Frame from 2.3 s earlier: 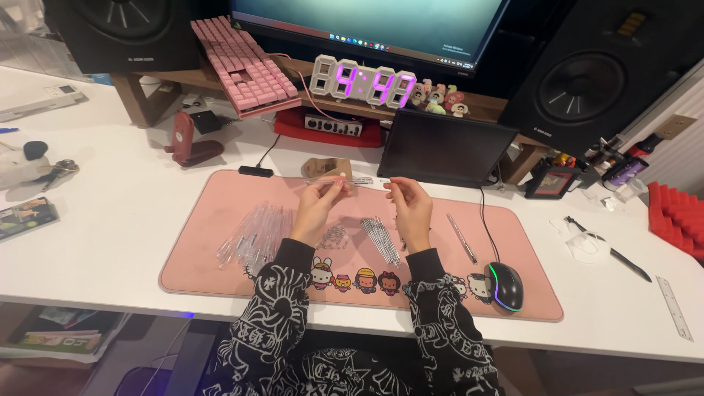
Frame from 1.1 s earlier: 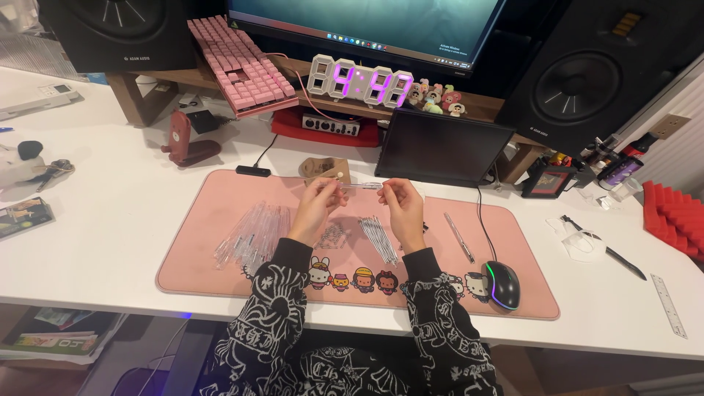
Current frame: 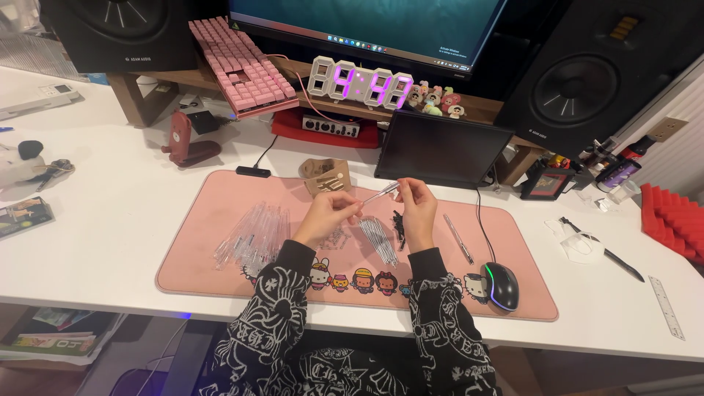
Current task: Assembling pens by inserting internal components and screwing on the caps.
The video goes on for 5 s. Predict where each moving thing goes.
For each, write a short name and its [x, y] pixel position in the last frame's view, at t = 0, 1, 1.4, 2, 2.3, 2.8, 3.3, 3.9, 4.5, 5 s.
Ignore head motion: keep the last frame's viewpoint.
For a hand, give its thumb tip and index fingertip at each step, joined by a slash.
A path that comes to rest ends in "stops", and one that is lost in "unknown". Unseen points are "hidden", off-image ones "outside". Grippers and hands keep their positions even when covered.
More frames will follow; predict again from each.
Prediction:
clear pen barrel: [376, 197] [380, 200] [380, 202] [380, 200] [367, 228] [346, 272] stops
thin white ink refill: hidden hidden hidden hidden hidden hidden hidden [341, 187] [310, 171] [327, 168]
left hand: [361, 207]/[364, 204] [365, 213]/[369, 212] [367, 215]/[371, 214] [366, 214]/[370, 212] [341, 246]/[338, 243] [325, 277]/[322, 274] [330, 275]/[326, 262] [341, 203]/[339, 206] [314, 189]/[319, 198] [327, 184]/[330, 182]
right hand: [403, 182]/[399, 178] [405, 182]/[400, 178] [404, 181]/[399, 179] [403, 181]/[398, 179] [392, 211]/[392, 211] [386, 220]/[386, 223] [386, 218]/[386, 221] [339, 174]/[342, 173] [315, 198]/[324, 185] [345, 174]/[344, 172]

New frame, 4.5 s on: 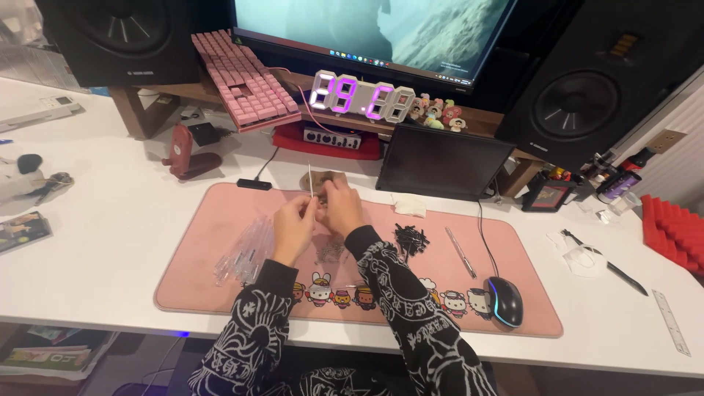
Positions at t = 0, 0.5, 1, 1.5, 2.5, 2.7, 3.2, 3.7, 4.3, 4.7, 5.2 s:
brown patterned sock: [322, 183] [331, 183] [336, 186] [335, 188] [337, 188] [334, 188] [332, 187] [337, 188] stops
thin white ink refill: [311, 181] [329, 179] [346, 193] [349, 201] [354, 199] [354, 199] [353, 200] [352, 201] [354, 204] [344, 204] [341, 201]
left hand: [316, 199]/[320, 209] [329, 195]/[332, 192] [345, 208]/[345, 208] [349, 216]/[350, 211] [349, 215]/[350, 214] [346, 215]/[346, 211] [349, 214]/[349, 214] [349, 214]/[349, 214] [352, 217]/[351, 218] [348, 212]/[348, 211] [340, 208]/[341, 208]
right hand: [316, 208]/[325, 194] [346, 184]/[346, 182] [358, 192]/[350, 187] [354, 195]/[350, 199] [362, 190]/[355, 194] [351, 196]/[347, 198] [352, 196]/[345, 196] [359, 192]/[352, 194] [368, 189]/[361, 190] [357, 193]/[351, 194] [369, 190]/[364, 194]

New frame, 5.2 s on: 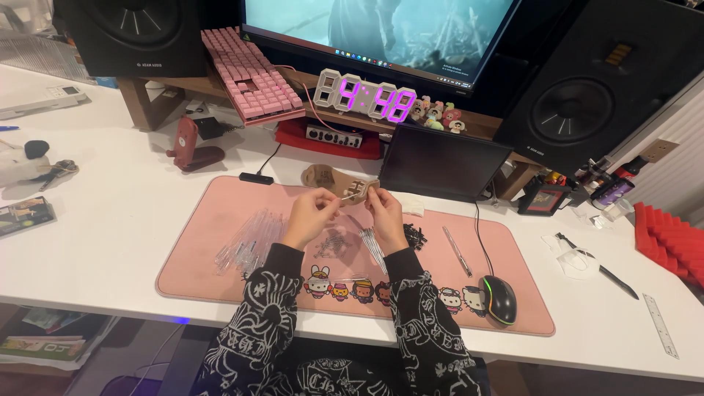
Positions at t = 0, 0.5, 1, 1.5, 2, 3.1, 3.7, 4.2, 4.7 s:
thin white ink refill: [342, 198] [334, 191] [328, 191] [333, 198] hidden hidden [347, 197] [326, 183] hidden
left hand: [341, 204]/[342, 205] [330, 187]/[333, 185] [344, 190]/[346, 185] [336, 191]/[341, 198] [346, 205]/[351, 210] [357, 211]/[356, 207] [339, 201]/[339, 198] [336, 191]/[337, 187] [348, 200]/[350, 203]
right hand: [370, 189]/[364, 192] [366, 191]/[361, 194] [358, 191]/[354, 195] [365, 189]/[360, 189] [353, 195]/[346, 195] [353, 194]/[348, 195] [374, 188]/[368, 189] [350, 199]/[347, 200] [353, 195]/[348, 193]

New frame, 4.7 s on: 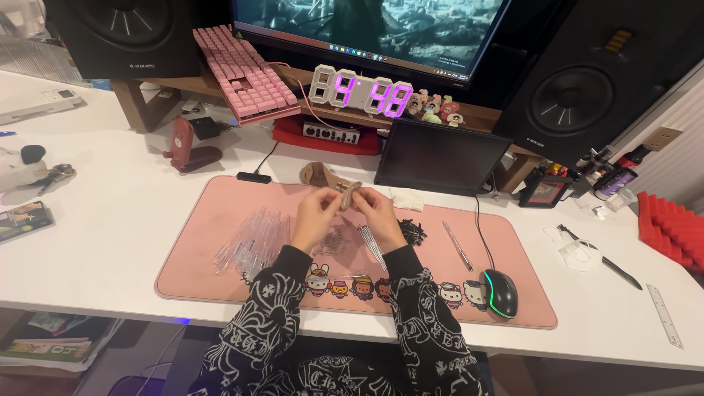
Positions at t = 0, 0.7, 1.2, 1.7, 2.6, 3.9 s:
thin white ink refill: hidden hidden hidden [348, 199] [349, 197] [398, 187]
left hand: [346, 197]/[348, 200] [349, 206]/[350, 206] [351, 209]/[353, 211] [343, 207]/[344, 207] [346, 201]/[348, 202] [361, 254]/[359, 257]
right hand: [350, 192]/[346, 190] [349, 194]/[343, 192] [352, 193]/[346, 192] [375, 184]/[370, 184] [350, 203]/[341, 194] [406, 182]/[409, 173]

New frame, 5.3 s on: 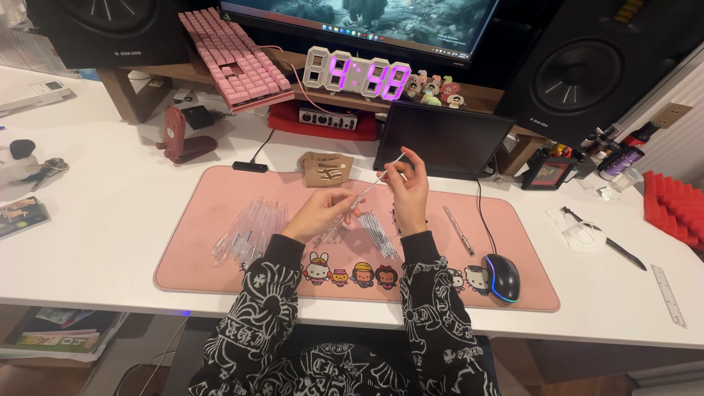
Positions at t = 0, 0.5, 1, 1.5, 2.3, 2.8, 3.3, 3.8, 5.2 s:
clear pen barrel: [343, 216] [341, 216] [339, 214] [336, 213] [343, 224] [347, 262] stops
thin white ink refill: [382, 176] [370, 179] [349, 200] [339, 208] hidden hidden hidden hidden hidden
small black pen cap: hidden hidden hidden hidden hidden hidden hidden [397, 197] [325, 171]
left hand: [357, 200]/[365, 200] [354, 197]/[364, 197] [351, 193]/[361, 194] [350, 190]/[359, 188] [360, 207]/[365, 204] [368, 257]/[368, 253] [365, 262]/[366, 259] [371, 251]/[366, 249] [322, 169]/[329, 171]
right hand: [390, 168]/[404, 147] [376, 175]/[386, 152] [359, 181]/[359, 173] [359, 181]/[353, 177] [395, 179]/[388, 170] [404, 206]/[406, 203] [392, 215]/[393, 209] [394, 200]/[394, 198] [354, 165]/[353, 157]

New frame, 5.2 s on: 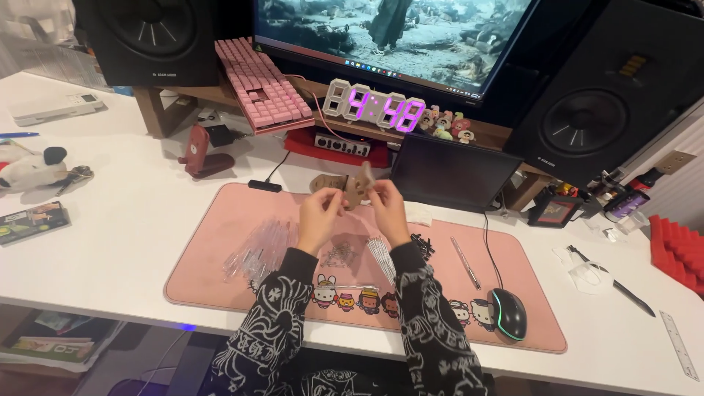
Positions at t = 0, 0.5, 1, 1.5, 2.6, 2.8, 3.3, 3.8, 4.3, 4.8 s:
small black pen cap: [342, 195] [362, 201] [361, 205] [360, 204] [360, 199] [362, 198] [358, 200] [357, 202] [345, 195] [363, 204]
left hand: [339, 193]/[346, 195] [361, 207]/[365, 209] [360, 209]/[359, 203] [359, 209]/[360, 205] [357, 205]/[356, 200] [359, 204]/[357, 197] [356, 201]/[355, 197] [359, 205]/[358, 200] [348, 196]/[350, 194] [365, 210]/[362, 205]
right hand: [370, 191]/[369, 183] [368, 200]/[370, 194] [368, 201]/[366, 208] [361, 205]/[360, 207] [363, 203]/[362, 199] [364, 202]/[365, 201] [364, 204]/[363, 203] [362, 206]/[363, 207] [371, 197]/[371, 197] [365, 201]/[362, 202]

